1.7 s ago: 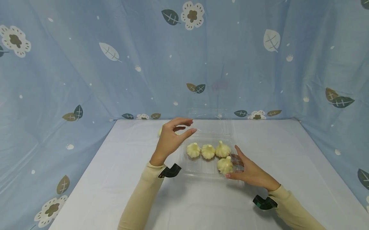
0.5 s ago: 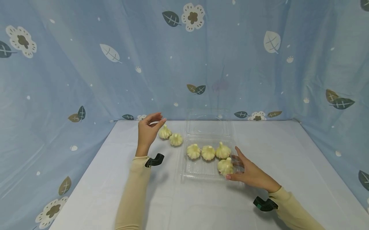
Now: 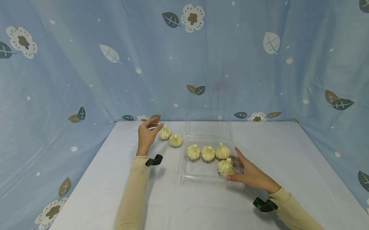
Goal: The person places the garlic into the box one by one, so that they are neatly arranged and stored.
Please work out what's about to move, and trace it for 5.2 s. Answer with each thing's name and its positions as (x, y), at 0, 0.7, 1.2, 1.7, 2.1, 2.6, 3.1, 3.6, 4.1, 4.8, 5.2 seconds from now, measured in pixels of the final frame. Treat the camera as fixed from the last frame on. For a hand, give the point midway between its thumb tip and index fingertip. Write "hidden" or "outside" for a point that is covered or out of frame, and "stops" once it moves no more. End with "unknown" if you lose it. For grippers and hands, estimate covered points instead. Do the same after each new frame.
white garlic bulb: (165, 134) (165, 134) (165, 133) (165, 134) (165, 133) (164, 133) (164, 131) (165, 127) (168, 125) (174, 123) (176, 122)
left hand: (159, 121) (160, 128) (162, 130) (163, 131) (163, 131) (162, 130) (162, 128) (163, 125) (166, 122) (172, 120) (174, 120)

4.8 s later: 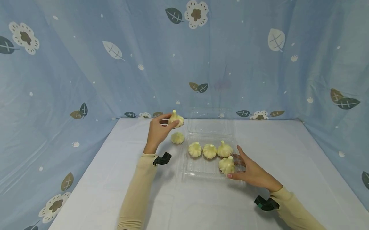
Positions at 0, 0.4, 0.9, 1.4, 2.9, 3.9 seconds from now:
white garlic bulb: (176, 120) (179, 120) (182, 120) (187, 122) (204, 145) (209, 155)
left hand: (174, 118) (176, 117) (179, 117) (184, 120) (204, 144) (208, 155)

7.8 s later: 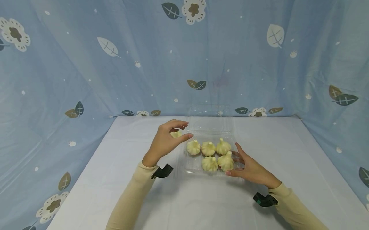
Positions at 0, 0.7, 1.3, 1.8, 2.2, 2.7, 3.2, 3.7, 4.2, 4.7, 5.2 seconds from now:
left hand: (190, 131) (172, 120) (169, 120) (170, 124) (172, 127) (174, 131) (175, 134) (175, 134) (174, 132) (172, 130) (171, 127)

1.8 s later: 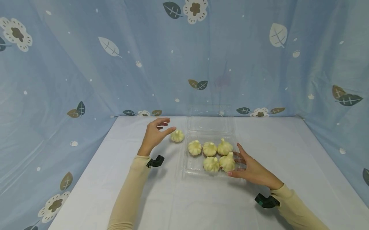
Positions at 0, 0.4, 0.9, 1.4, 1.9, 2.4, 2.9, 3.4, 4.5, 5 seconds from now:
white garlic bulb: (177, 136) (177, 136) (177, 136) (177, 136) (177, 136) (177, 134) (175, 133) (175, 131) stops
left hand: (171, 124) (173, 128) (175, 131) (176, 134) (176, 134) (175, 132) (173, 130) (172, 128) stops

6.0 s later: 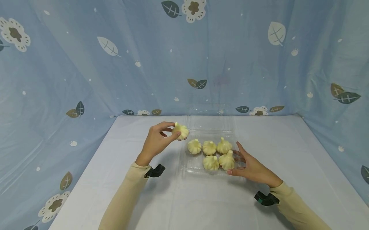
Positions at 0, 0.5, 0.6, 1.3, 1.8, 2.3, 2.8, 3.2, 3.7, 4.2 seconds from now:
white garlic bulb: (180, 132) (184, 135) (185, 136) (189, 142) (192, 148) (194, 153) (195, 157) (194, 160) (195, 163) (194, 164)
left hand: (177, 129) (181, 133) (182, 134) (187, 140) (191, 146) (193, 151) (193, 155) (194, 160) (196, 162) (187, 137)

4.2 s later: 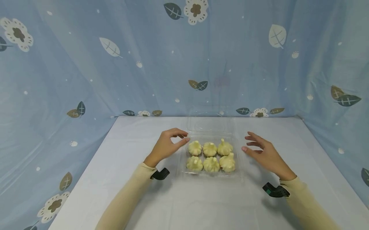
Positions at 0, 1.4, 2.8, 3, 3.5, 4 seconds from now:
left hand: (188, 138) (185, 122) (183, 140) (183, 143) (182, 145) (180, 161)
right hand: (244, 140) (233, 120) (242, 146) (242, 151) (242, 160) (242, 161)

